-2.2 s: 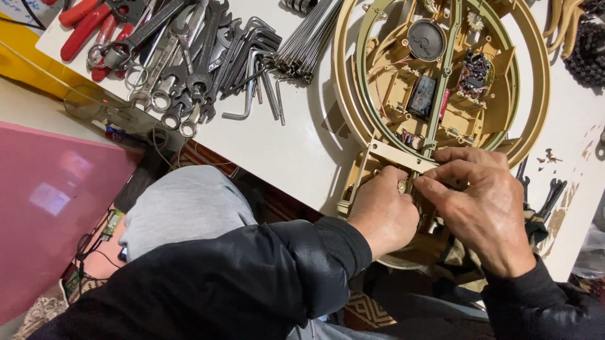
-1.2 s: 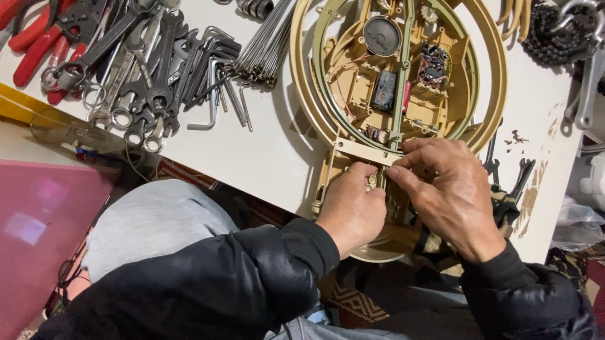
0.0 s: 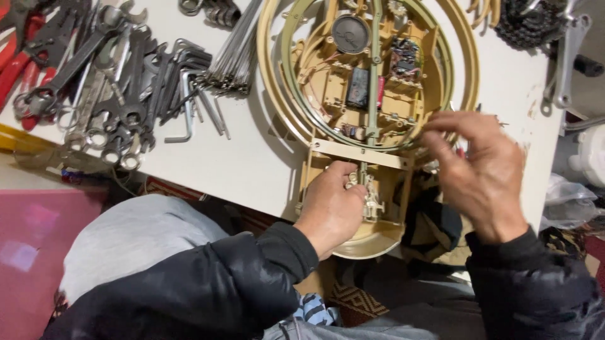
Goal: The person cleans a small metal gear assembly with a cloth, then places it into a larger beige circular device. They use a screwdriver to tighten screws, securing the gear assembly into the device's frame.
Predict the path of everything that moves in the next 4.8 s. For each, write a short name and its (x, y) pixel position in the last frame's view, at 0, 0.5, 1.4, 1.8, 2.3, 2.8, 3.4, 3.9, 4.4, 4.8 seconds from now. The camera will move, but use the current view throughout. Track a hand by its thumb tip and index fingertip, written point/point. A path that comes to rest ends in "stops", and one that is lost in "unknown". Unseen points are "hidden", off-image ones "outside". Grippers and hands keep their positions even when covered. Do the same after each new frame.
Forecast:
small metal gear assembly: (367, 198) (366, 202) (369, 206) (365, 207) (365, 201) (364, 197) (363, 192) (358, 183) stops
left hand: (357, 190)/(353, 170) (360, 197)/(351, 173) (360, 203)/(354, 181) (356, 204)/(348, 180) (353, 195)/(349, 172) (352, 191)/(350, 171) (349, 183)/(354, 171) (346, 201)/(355, 167) stops
right hand: (433, 137)/(431, 133) (516, 164)/(517, 163) (522, 150)/(518, 150) (515, 153)/(511, 159) (491, 161)/(491, 170) (388, 204)/(398, 201) (374, 199)/(384, 199) (372, 196)/(378, 195) (371, 196)/(378, 198) (370, 195)/(379, 200)

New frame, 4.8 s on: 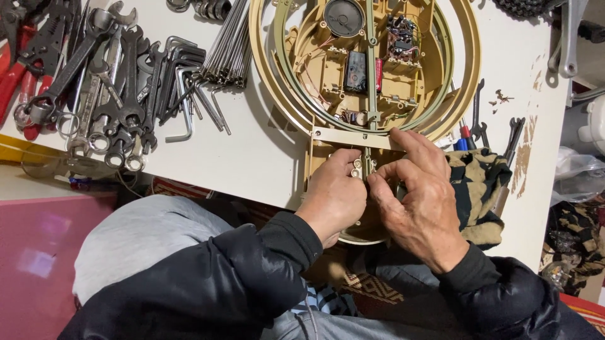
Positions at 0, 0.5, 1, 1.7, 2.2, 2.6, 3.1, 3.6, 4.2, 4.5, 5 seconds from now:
small metal gear assembly: (362, 170) (361, 171) (364, 171) (367, 171) (368, 170) (367, 170) (367, 169) (365, 180) (363, 179) (364, 177) (377, 186)
left hand: (350, 191)/(358, 155) (352, 187)/(357, 156) (353, 180)/(359, 157) (356, 176)/(361, 159) (361, 175)/(356, 156) (361, 175)/(355, 155) (361, 173)/(357, 155) (356, 158)/(354, 150) (358, 160)/(356, 154) (359, 158)/(355, 153) (359, 166)/(361, 159)
right hand: (373, 182)/(382, 187) (373, 182)/(381, 181) (372, 184)/(381, 183) (374, 184)/(385, 187) (375, 179)/(383, 184) (378, 181)/(385, 186) (375, 180)/(384, 186) (373, 185)/(378, 185) (367, 176)/(375, 180) (368, 176)/(375, 180) (434, 181)/(446, 156)

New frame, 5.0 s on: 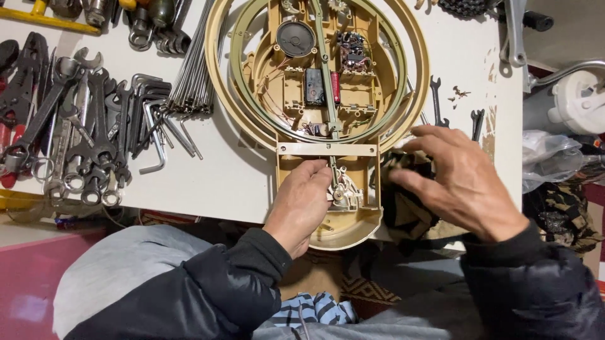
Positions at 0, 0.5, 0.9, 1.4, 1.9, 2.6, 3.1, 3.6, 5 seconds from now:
black and tan patterned cloth: (416, 208) (416, 194) (514, 187) (502, 181) (492, 176) stops
clear yellowish-handled screwdriver: hidden hidden (430, 176) (430, 176) (444, 164) (475, 138) (381, 144) (374, 146) (360, 148)
left hand: (323, 175)/(328, 167) (330, 178)/(326, 164) (335, 177)/(323, 165) (340, 179)/(320, 161) (328, 172)/(319, 160) stops
right hand: (394, 178)/(404, 153) (412, 200)/(409, 179) (570, 176)/(571, 160) (511, 174)/(522, 155) (411, 177)/(428, 170) (475, 130)/(500, 78) (386, 147)/(411, 114) (378, 148)/(399, 119) (357, 150)/(357, 110)

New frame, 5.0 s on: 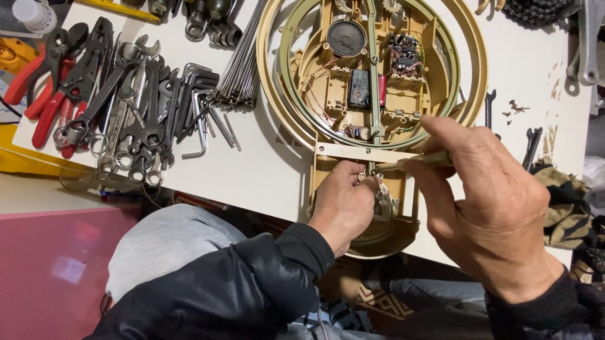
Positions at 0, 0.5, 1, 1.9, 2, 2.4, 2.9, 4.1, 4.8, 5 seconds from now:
right hand: (414, 161)/(422, 120) (419, 170)/(412, 144) (410, 165)/(415, 148) (407, 168)/(413, 144) (410, 168)/(410, 146) (404, 168)/(408, 146) (414, 165)/(410, 146) (410, 158)/(419, 145) stops

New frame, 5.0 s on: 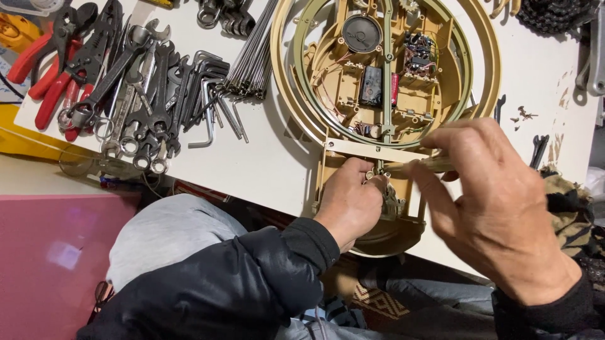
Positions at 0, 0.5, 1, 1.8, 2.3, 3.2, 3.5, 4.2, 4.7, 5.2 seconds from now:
clear yellowish-handled screwdriver: (434, 164) (434, 167) (474, 197) (453, 207) (452, 205) (447, 200) (444, 199) (443, 192) stops
right hand: (420, 164)/(433, 147) (422, 167)/(430, 145) (471, 210)/(486, 180) (451, 214)/(462, 192) (447, 213)/(458, 192) (430, 201)/(447, 178) (432, 205)/(436, 182) (421, 191)/(435, 173) (431, 190)/(436, 180) (426, 188)/(436, 178)

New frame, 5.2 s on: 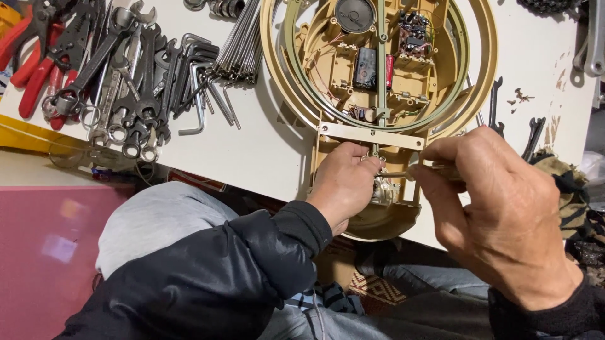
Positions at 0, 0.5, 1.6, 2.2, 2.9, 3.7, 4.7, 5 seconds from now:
clear yellowish-handled screwdriver: (436, 172) (437, 172) (427, 172) (426, 171) (425, 174) (425, 172) (423, 179) (423, 179)
right hand: (422, 170)/(433, 160) (426, 169)/(433, 160) (427, 175)/(428, 155) (415, 175)/(426, 155) (419, 178)/(423, 161) (418, 173)/(429, 161) (413, 182)/(424, 182) (422, 186)/(423, 183)

